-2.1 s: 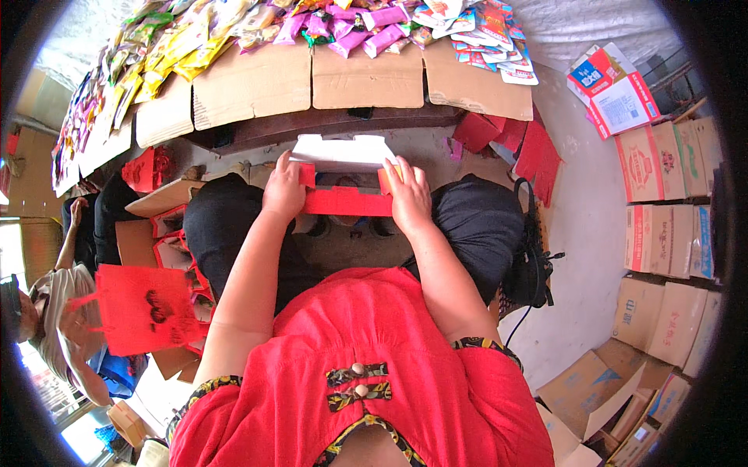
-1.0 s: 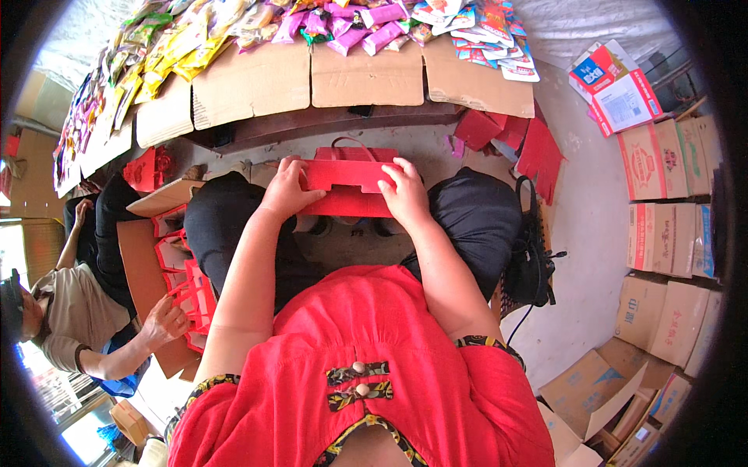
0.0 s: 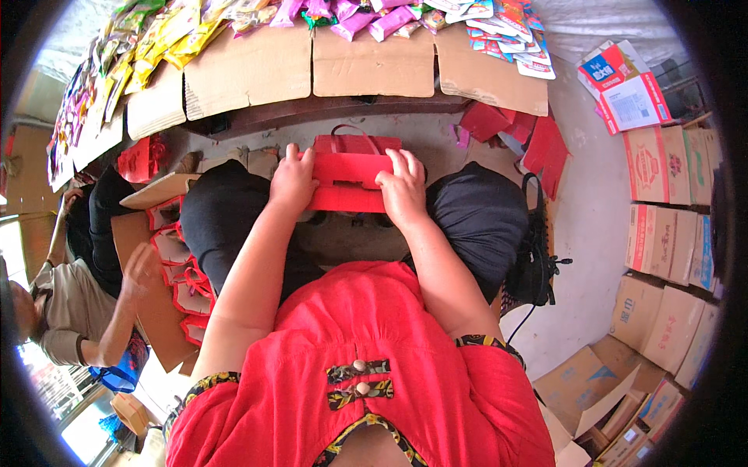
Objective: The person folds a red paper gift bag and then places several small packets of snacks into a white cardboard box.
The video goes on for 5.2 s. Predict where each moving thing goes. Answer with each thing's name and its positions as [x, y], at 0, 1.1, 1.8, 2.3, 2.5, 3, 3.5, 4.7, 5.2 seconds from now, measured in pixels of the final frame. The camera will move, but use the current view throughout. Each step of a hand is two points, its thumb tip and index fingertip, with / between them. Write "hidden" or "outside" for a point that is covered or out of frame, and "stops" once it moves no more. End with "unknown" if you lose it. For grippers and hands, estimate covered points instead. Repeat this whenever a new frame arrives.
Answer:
left hand: [315, 184]/[309, 153] [318, 185]/[317, 150] [331, 216]/[328, 148] [333, 217]/[329, 150] stops
right hand: [383, 182]/[382, 176] [373, 194]/[379, 188] stops

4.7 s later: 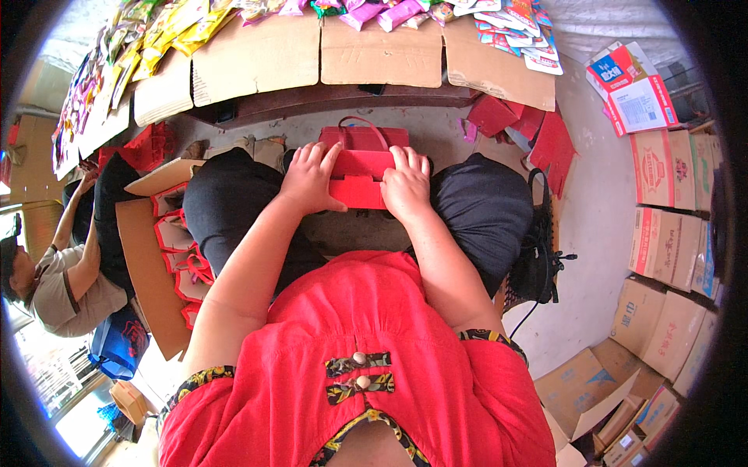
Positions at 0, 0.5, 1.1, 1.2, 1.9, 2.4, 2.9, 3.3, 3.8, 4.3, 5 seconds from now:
left hand: [341, 206]/[338, 140] [341, 207]/[337, 143] [340, 203]/[336, 139] [341, 203]/[337, 138] [338, 201]/[331, 140] [336, 201]/[329, 140] [333, 207]/[327, 140] [333, 207]/[332, 140] [314, 165]/[307, 137] [318, 176]/[317, 140] [315, 175]/[314, 147]
right hand: [384, 182]/[389, 177] [382, 184]/[388, 178] [403, 164]/[407, 143] [407, 164]/[414, 143] [412, 173]/[417, 137] [403, 181]/[412, 142] [397, 181]/[411, 142] [397, 179]/[410, 141] [397, 176]/[406, 141] stops

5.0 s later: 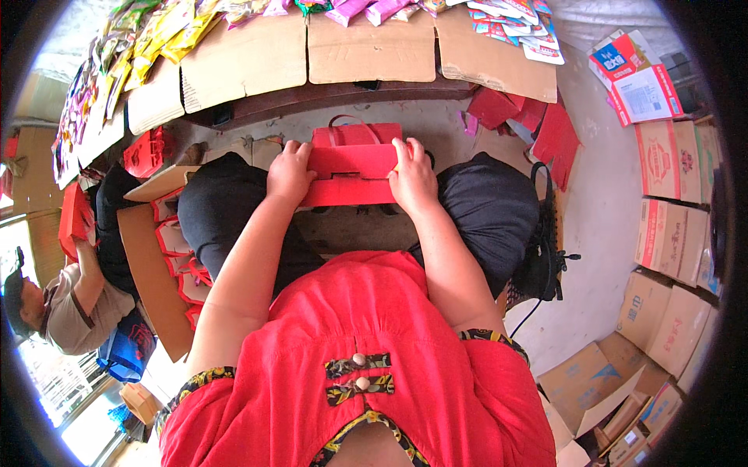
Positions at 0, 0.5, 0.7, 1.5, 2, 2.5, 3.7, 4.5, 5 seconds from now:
left hand: [311, 175]/[309, 146] [318, 180]/[310, 140] [319, 179]/[311, 140] [333, 188]/[330, 136] [334, 192]/[329, 138] [330, 179]/[327, 136] [313, 150]/[311, 130] [321, 155]/[311, 132] [333, 176]/[314, 137]
right hand: [395, 173]/[398, 140] [395, 172]/[399, 138] [396, 170]/[397, 138] [380, 185]/[388, 179] [381, 183]/[390, 179] [380, 179]/[386, 178] [382, 178]/[388, 178] [381, 178]/[385, 177] [377, 179]/[382, 178]

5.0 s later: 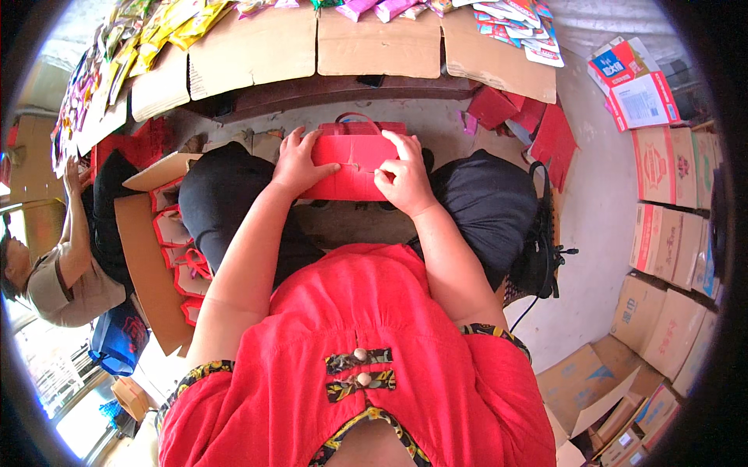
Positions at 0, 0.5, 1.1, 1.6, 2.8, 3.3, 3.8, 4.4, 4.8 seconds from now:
right hand: [379, 172]/[384, 171] [384, 164]/[384, 155] [388, 159]/[404, 128] [391, 160]/[404, 128] [390, 160]/[400, 129] stops

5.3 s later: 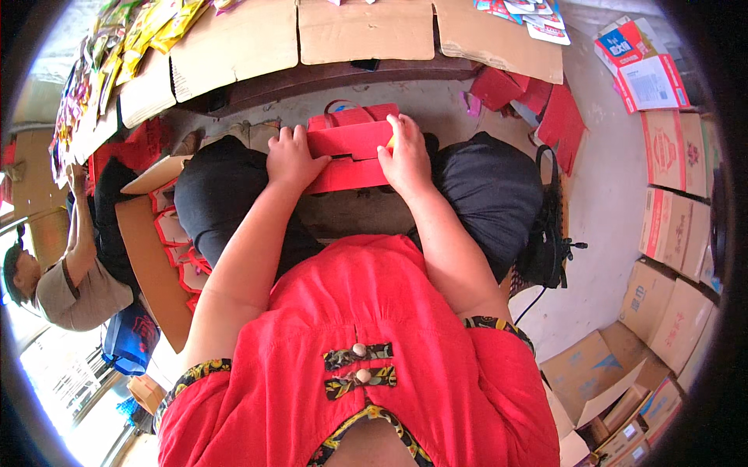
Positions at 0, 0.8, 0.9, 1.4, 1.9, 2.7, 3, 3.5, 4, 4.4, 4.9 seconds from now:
left hand: [324, 159]/[300, 133] [322, 161]/[301, 134] [322, 162]/[301, 133] [320, 164]/[300, 134] [323, 168]/[304, 129] [340, 198]/[336, 127] [343, 195]/[338, 126] unknown

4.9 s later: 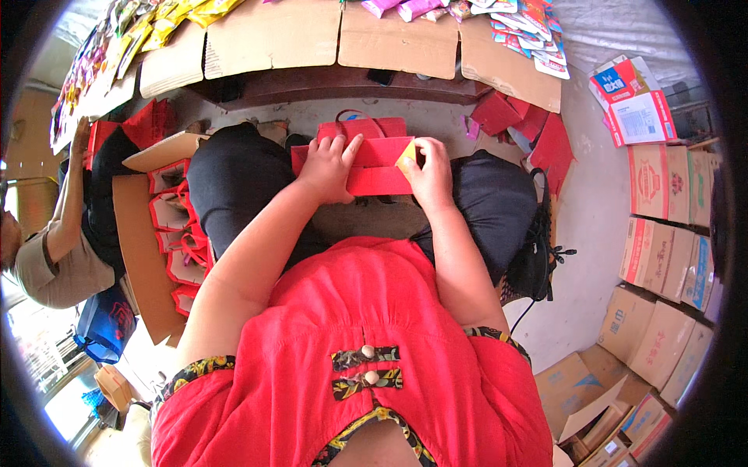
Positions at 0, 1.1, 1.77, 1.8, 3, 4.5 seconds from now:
red paper gift bag: [360, 160] [359, 155] [385, 129] [385, 130] [396, 60] [363, 146]
left hand: [348, 198]/[358, 133] [293, 110]/[305, 116] [280, 117]/[282, 83] [278, 118]/[278, 81] [161, 149]/[205, 108] [310, 155]/[302, 143]
right hand: [404, 161]/[415, 144] [407, 150]/[424, 140] [484, 142]/[491, 115] [490, 145]/[497, 116] [602, 212]/[569, 146] [402, 159]/[402, 153]

